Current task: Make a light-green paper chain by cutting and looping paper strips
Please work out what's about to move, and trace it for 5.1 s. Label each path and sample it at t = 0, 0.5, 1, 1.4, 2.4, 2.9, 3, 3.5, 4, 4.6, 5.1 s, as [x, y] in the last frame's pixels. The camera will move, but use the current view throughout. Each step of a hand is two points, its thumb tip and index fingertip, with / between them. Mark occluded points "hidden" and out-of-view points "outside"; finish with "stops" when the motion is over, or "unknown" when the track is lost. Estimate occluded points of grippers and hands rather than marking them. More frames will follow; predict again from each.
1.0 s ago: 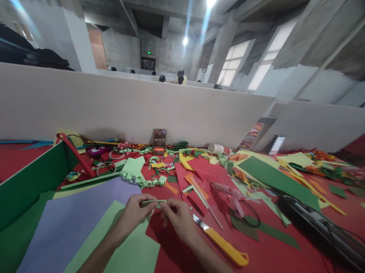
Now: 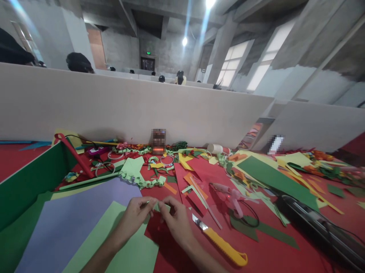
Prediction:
light-green paper strip: [156, 206] [152, 203] [157, 200] [161, 200] [161, 205] [165, 201] [166, 201] [162, 199] [156, 200] [156, 200] [169, 224]
left hand: [158, 197]/[155, 213] [148, 188]/[147, 206] [156, 194]/[155, 204] [156, 199]/[160, 199] [161, 201]/[160, 209] [165, 206]/[159, 215] [166, 207]/[159, 216] [163, 206]/[159, 215] [158, 200]/[155, 213] [157, 199]/[156, 212] [166, 221]/[166, 233]
right hand: [159, 201]/[160, 210] [162, 199]/[165, 211] [162, 199]/[160, 203] [170, 195]/[165, 197] [165, 196]/[166, 202] [158, 203]/[166, 212] [160, 201]/[167, 212] [183, 189]/[179, 183] [159, 205]/[155, 211] [157, 208]/[154, 205] [164, 197]/[164, 202]

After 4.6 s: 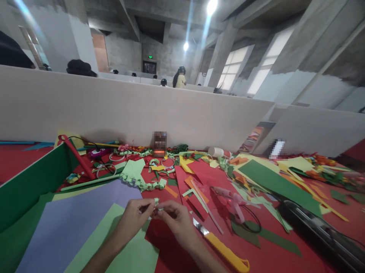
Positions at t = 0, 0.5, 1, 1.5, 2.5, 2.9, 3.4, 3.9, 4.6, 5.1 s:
light-green paper strip: [156, 202] [169, 227] [158, 204] [158, 211] [160, 207] [161, 203] [163, 204] [167, 208] [162, 212] [180, 198]
left hand: [158, 202]/[157, 215] [166, 224]/[167, 237] [160, 203]/[160, 212] [160, 210]/[159, 222] [161, 210]/[164, 216] [160, 209]/[163, 213] [162, 215]/[164, 213] [169, 223]/[167, 228] [164, 226]/[163, 220] [156, 193]/[163, 188]
right hand: [158, 211]/[155, 208] [165, 200]/[165, 205] [161, 214]/[155, 213] [163, 204]/[162, 208] [161, 208]/[158, 207] [166, 201]/[165, 202] [166, 200]/[163, 196] [170, 194]/[168, 203] [167, 197]/[166, 197] [182, 191]/[178, 189]

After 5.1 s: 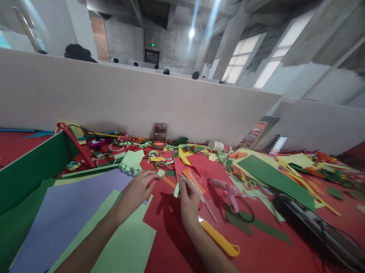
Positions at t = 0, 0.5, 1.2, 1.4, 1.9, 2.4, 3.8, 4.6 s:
light-green paper strip: [178, 188] [171, 189] [162, 199] [163, 202] [163, 202] [164, 187] [161, 197] [158, 194]
light-green paper chain: [136, 172] [134, 170] [132, 174] [134, 174] [139, 175] [138, 175] [142, 183] [141, 183]
left hand: [155, 182]/[161, 178] [156, 183]/[158, 184] [156, 192]/[160, 187] [157, 196]/[162, 189] [156, 196]/[159, 195] [155, 194]/[157, 193] [160, 196]/[157, 205] [160, 197]/[162, 201]
right hand: [180, 181]/[177, 179] [176, 181]/[171, 181] [159, 192]/[159, 198] [159, 195]/[159, 200] [160, 194]/[164, 196] [165, 187]/[164, 195] [164, 192]/[161, 192] [165, 195]/[158, 191]

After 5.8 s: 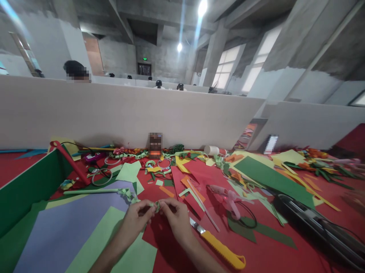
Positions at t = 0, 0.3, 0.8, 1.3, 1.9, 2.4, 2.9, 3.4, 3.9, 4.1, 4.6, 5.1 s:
pink hot glue gun: [227, 196] [227, 196] [227, 196] [227, 196] [227, 196] [231, 193] [215, 188] [180, 205] stops
left hand: [158, 206]/[157, 213] [158, 206]/[159, 215] [157, 203]/[157, 206] [158, 208]/[154, 205] [152, 207]/[152, 204] [151, 204]/[151, 203] [151, 202]/[151, 202] stops
right hand: [160, 202]/[157, 204] [161, 201]/[159, 206] [161, 202]/[157, 198] [158, 205]/[156, 204] [220, 217]/[220, 211] [226, 196]/[230, 205] [213, 193]/[209, 200] [178, 211]/[175, 216] [177, 211]/[173, 216] [177, 211]/[173, 218] [177, 212]/[171, 214] [177, 211]/[172, 213]

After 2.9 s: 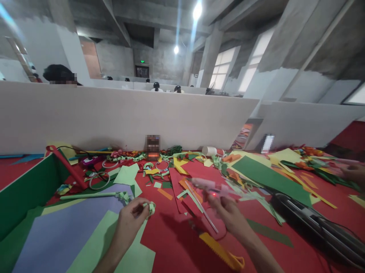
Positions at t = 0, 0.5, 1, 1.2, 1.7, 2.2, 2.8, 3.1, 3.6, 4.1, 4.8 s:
light-green paper chain: [127, 199] [127, 199] [127, 199] [127, 199] [126, 199] [126, 198] [125, 199] [126, 199] [126, 200] [127, 201] [140, 210]
pink hot glue gun: [212, 189] [178, 207] [177, 207] [177, 207] [176, 208] [177, 207] [228, 192] [227, 199] stops
right hand: [210, 194]/[207, 202] [176, 213]/[173, 218] [175, 213]/[171, 219] [175, 213]/[171, 221] [175, 214]/[170, 217] [175, 213]/[171, 215] [224, 193]/[222, 198] [230, 208]/[231, 210] [151, 217]/[145, 210] [151, 212]/[147, 209] [155, 209]/[153, 207]

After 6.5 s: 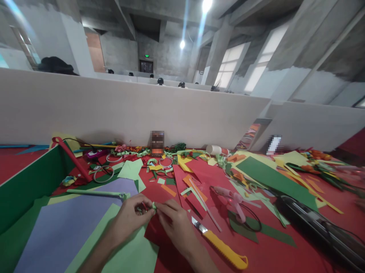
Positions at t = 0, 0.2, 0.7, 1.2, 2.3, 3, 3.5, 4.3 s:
light-green paper strip: [153, 206] [153, 206] [154, 206] [154, 205] [154, 205] [153, 200] [153, 199] [149, 193]
translucent glue stick: [209, 212] [209, 212] [209, 212] [209, 212] [200, 192] [161, 203] [160, 203] [167, 201]
left hand: [152, 210]/[153, 209] [152, 208]/[152, 208] [153, 209]/[153, 208] [154, 208]/[153, 207] [155, 207]/[152, 209] [155, 203]/[151, 206] [155, 201]/[154, 205] [150, 194]/[149, 196]
right hand: [160, 211]/[151, 207] [159, 212]/[151, 207] [160, 212]/[151, 207] [159, 209]/[154, 208] [205, 192]/[203, 196] [167, 206]/[157, 201] [167, 206]/[158, 201] [170, 202]/[166, 203]

